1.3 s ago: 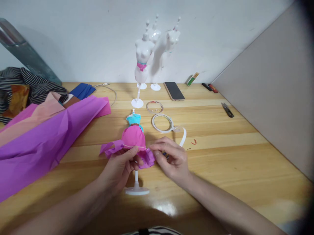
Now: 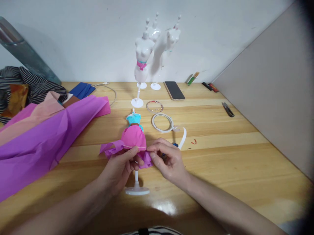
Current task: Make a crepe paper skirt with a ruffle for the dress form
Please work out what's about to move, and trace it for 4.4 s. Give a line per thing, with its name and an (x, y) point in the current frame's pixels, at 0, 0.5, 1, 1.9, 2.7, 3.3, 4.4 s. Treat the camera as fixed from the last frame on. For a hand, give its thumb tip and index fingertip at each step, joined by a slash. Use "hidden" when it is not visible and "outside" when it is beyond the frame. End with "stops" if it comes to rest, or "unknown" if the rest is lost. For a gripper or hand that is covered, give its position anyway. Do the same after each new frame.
left hand: (142, 146)/(140, 154) (142, 146)/(140, 154) (142, 147)/(141, 154) (143, 147)/(142, 155) (144, 150)/(139, 159) (145, 150)/(139, 161) (141, 147)/(138, 158)
right hand: (152, 153)/(147, 153) (156, 149)/(152, 155) (155, 150)/(150, 155) (147, 165)/(143, 153) (145, 148)/(138, 153) (145, 149)/(139, 153) (148, 157)/(135, 149)

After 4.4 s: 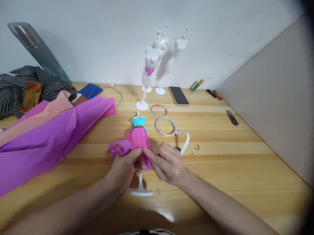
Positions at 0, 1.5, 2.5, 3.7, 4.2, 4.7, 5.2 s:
left hand: (146, 147)/(142, 158) (148, 149)/(146, 156) (148, 149)/(146, 156) (147, 152)/(147, 156) (146, 151)/(145, 157) (149, 151)/(146, 157) (149, 153)/(147, 158)

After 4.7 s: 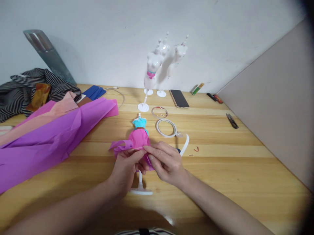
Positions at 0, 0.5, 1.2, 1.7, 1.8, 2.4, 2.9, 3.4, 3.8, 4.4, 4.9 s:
left hand: (150, 149)/(147, 155) (149, 151)/(147, 156) (147, 158)/(144, 161) (139, 148)/(141, 154) (140, 146)/(140, 153) (141, 147)/(139, 153) (144, 150)/(139, 153) (140, 149)/(137, 151) (144, 147)/(139, 154) stops
right hand: (152, 156)/(143, 148) (153, 154)/(145, 147) (140, 149)/(140, 154) (138, 147)/(141, 149) (137, 147)/(140, 150) (141, 142)/(137, 146) (141, 141)/(133, 146) (140, 141)/(131, 145) (138, 145)/(138, 149) (142, 142)/(145, 145) (137, 142)/(137, 145)

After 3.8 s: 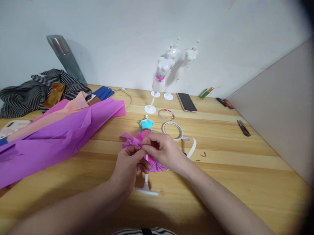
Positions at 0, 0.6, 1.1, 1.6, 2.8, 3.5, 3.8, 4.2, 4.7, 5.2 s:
right hand: (145, 145)/(145, 149) (150, 143)/(153, 146) (145, 142)/(144, 145) (147, 140)/(142, 146) (150, 142)/(141, 149) (145, 138)/(131, 137) (145, 137)/(135, 142) (144, 136)/(139, 143) (136, 137)/(137, 140) (136, 144)/(141, 143)

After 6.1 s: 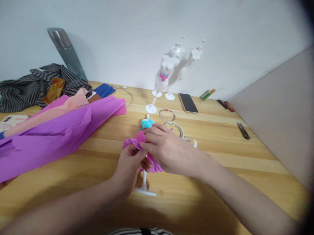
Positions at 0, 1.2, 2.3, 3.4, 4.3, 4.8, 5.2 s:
purple crepe paper ruffle strip: (134, 144) (140, 147) (141, 146) (141, 143) (142, 148) (143, 153) (143, 153)
left hand: (152, 147)/(146, 153) (155, 149)/(149, 155) (155, 152)/(154, 156) (154, 152)/(150, 156) (151, 154)/(154, 156) (140, 149)/(144, 151) (143, 148)/(147, 149)
right hand: (148, 152)/(146, 151) (153, 152)/(143, 147) (152, 156)/(145, 150) (155, 142)/(150, 144) (156, 155)/(151, 156) (156, 150)/(154, 154) (151, 153)/(151, 156)

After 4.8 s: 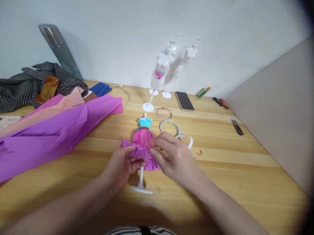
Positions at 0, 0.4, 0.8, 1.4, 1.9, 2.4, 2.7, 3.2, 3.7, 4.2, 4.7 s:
purple crepe paper ruffle strip: (140, 151) (140, 151) (139, 151) (140, 151) (137, 148) (133, 146) (133, 143) (133, 141) (133, 140) (135, 143) (135, 136)
left hand: (137, 148)/(141, 149) (140, 147)/(143, 147) (139, 145)/(143, 146) (137, 145)/(143, 148) (149, 158)/(150, 154) (149, 147)/(146, 152) (150, 145)/(147, 152) (148, 145)/(145, 151) (148, 144)/(147, 151) stops
right hand: (152, 147)/(150, 152) (148, 151)/(148, 154) (147, 150)/(146, 153) (151, 163)/(152, 155) (155, 144)/(153, 147) (143, 139)/(143, 142) (142, 136)/(142, 138) (142, 132)/(142, 136) (145, 133)/(144, 136) (153, 143)/(147, 146) (144, 131)/(146, 132)

